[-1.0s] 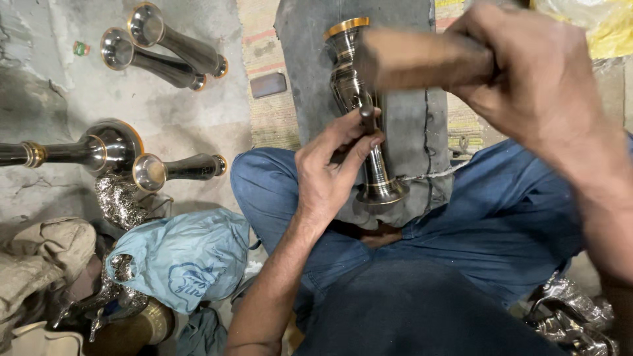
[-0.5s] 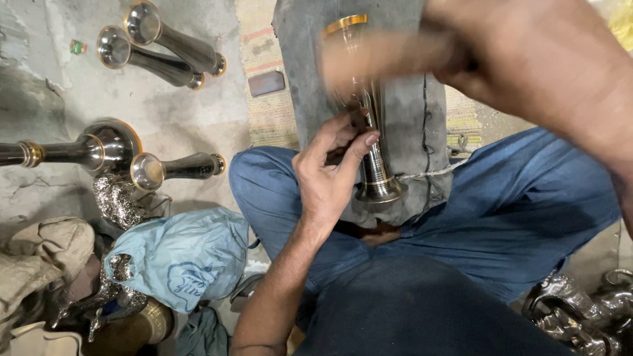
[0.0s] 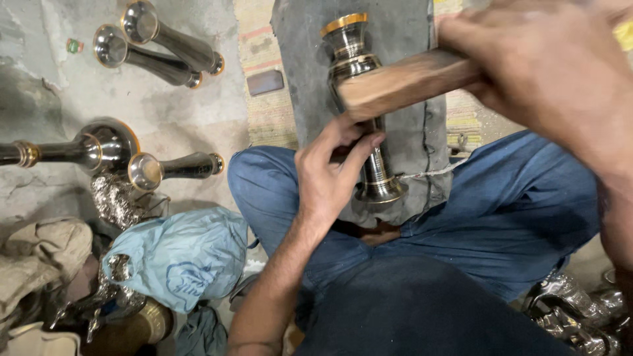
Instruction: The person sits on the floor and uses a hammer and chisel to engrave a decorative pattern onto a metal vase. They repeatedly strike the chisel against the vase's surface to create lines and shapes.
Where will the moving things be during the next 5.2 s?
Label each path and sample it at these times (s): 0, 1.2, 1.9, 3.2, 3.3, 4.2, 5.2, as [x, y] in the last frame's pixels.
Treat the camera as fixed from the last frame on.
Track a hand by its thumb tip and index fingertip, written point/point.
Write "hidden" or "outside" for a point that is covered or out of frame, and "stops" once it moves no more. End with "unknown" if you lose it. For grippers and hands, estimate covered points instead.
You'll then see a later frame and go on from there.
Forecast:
wooden block mallet: [420, 78] [487, 65] [397, 82] [391, 77] [434, 66] [495, 78] [327, 80]
small metal chisel: [363, 123] [357, 120] hidden [364, 123] [378, 117] [396, 130] [338, 131]
left hand: [375, 142]/[359, 123] [366, 140]/[364, 112] [366, 142]/[357, 125] [379, 140]/[363, 120] [378, 141]/[367, 111] [386, 155]/[390, 119] [359, 144]/[342, 130]
right hand: [454, 82]/[460, 44] [476, 89]/[496, 60] [439, 66]/[436, 41] [428, 82]/[424, 42] [454, 75]/[466, 43] [482, 113]/[502, 96] [365, 65]/[361, 43]

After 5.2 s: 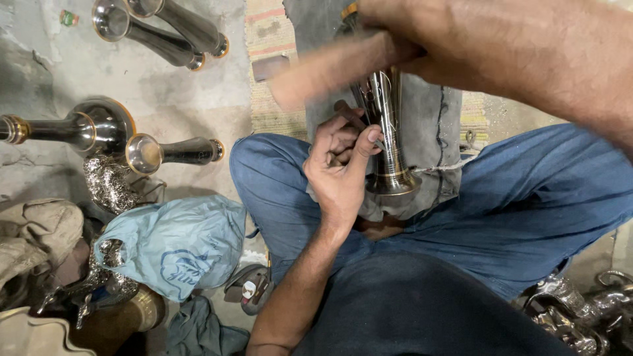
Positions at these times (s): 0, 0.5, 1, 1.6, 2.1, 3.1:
wooden block mallet: [348, 61] [349, 20] [418, 0] [396, 36] [438, 69] [490, 109]
small metal chisel: [352, 118] [316, 138] [360, 115] [357, 122] [377, 124] [424, 130]
left hand: [373, 133]/[356, 117] [330, 139]/[316, 130] [379, 132]/[355, 102] [376, 133]/[356, 123] [391, 132]/[375, 118] [415, 149]/[428, 116]
right hand: [389, 47]/[388, 23] [363, 85]/outside [408, 64]/outside [441, 58]/[443, 7] [482, 71]/[488, 29] [500, 97]/[511, 100]

